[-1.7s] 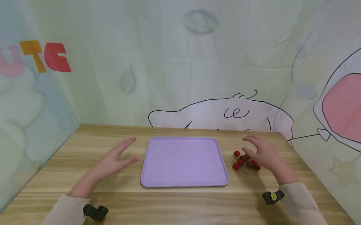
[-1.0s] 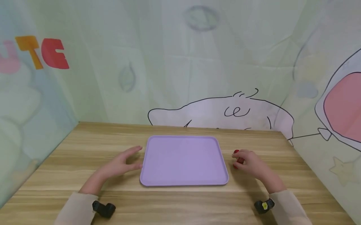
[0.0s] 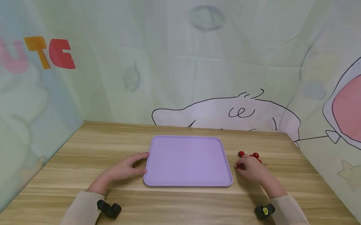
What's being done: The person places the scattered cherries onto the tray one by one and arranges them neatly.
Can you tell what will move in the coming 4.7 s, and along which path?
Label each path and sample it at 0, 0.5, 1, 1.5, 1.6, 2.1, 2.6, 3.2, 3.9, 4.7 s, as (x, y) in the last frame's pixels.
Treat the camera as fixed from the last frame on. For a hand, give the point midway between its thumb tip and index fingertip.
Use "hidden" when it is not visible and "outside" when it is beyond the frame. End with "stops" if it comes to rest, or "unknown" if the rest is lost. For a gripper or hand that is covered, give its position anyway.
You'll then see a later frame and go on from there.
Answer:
red cherry: (240, 166) (237, 158) (219, 143) (196, 139) (190, 138) (171, 139) (163, 145) (160, 147) stops
right hand: (229, 167) (225, 158) (209, 144) (187, 140) (182, 140) (164, 140) (156, 145) (154, 148) stops

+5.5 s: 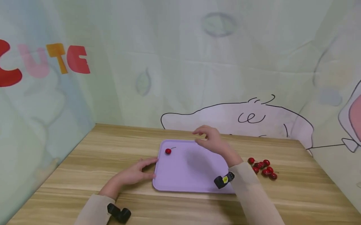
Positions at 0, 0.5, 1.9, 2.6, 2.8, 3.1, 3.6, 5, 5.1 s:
dark red cherry: (273, 176) (273, 176) (273, 176) (273, 175) (272, 175) (273, 175) (274, 164) (222, 135) (218, 134)
right hand: (187, 137) (229, 137) (264, 166) (261, 172) (261, 173) (262, 173) (263, 163) (212, 136) (209, 135)

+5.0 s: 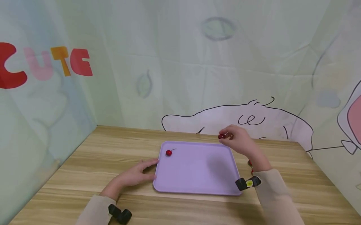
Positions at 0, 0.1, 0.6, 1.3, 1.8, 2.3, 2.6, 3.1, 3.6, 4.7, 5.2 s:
dark red cherry: (222, 136) (218, 136) (200, 136) (187, 142) (182, 147) (181, 149) (181, 151) stops
right hand: (212, 137) (209, 136) (191, 137) (178, 143) (174, 148) (173, 150) (173, 152) (172, 153) (172, 153) (182, 140) (215, 130)

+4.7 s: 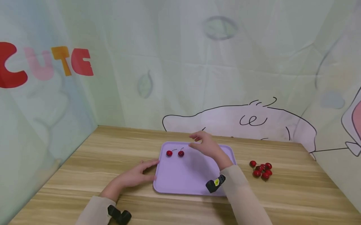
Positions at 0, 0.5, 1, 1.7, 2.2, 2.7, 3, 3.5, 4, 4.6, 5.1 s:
red cherry: (265, 176) (265, 176) (265, 176) (265, 176) (265, 176) (264, 176) (264, 176) (264, 176) (267, 173) (268, 164) (257, 154)
right hand: (183, 140) (216, 131) (250, 137) (257, 157) (255, 168) (255, 173) (254, 175) (254, 175) (258, 172) (258, 164) (246, 154)

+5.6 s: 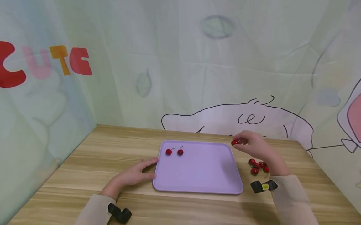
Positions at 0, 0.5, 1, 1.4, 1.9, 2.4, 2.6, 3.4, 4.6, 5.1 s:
red cherry: (235, 142) (217, 137) (202, 135) (194, 139) (191, 144) (189, 148) (190, 150) stops
right hand: (226, 143) (209, 136) (193, 135) (186, 139) (183, 144) (181, 148) (182, 150) (182, 151) (200, 138) (223, 137)

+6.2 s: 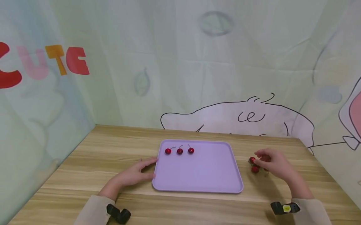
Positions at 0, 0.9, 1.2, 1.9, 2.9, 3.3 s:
red cherry: (255, 169) (254, 169) (253, 169) (252, 170) (249, 160) (238, 148)
right hand: (246, 157) (244, 168) (243, 169) (243, 170) (239, 160) (228, 148)

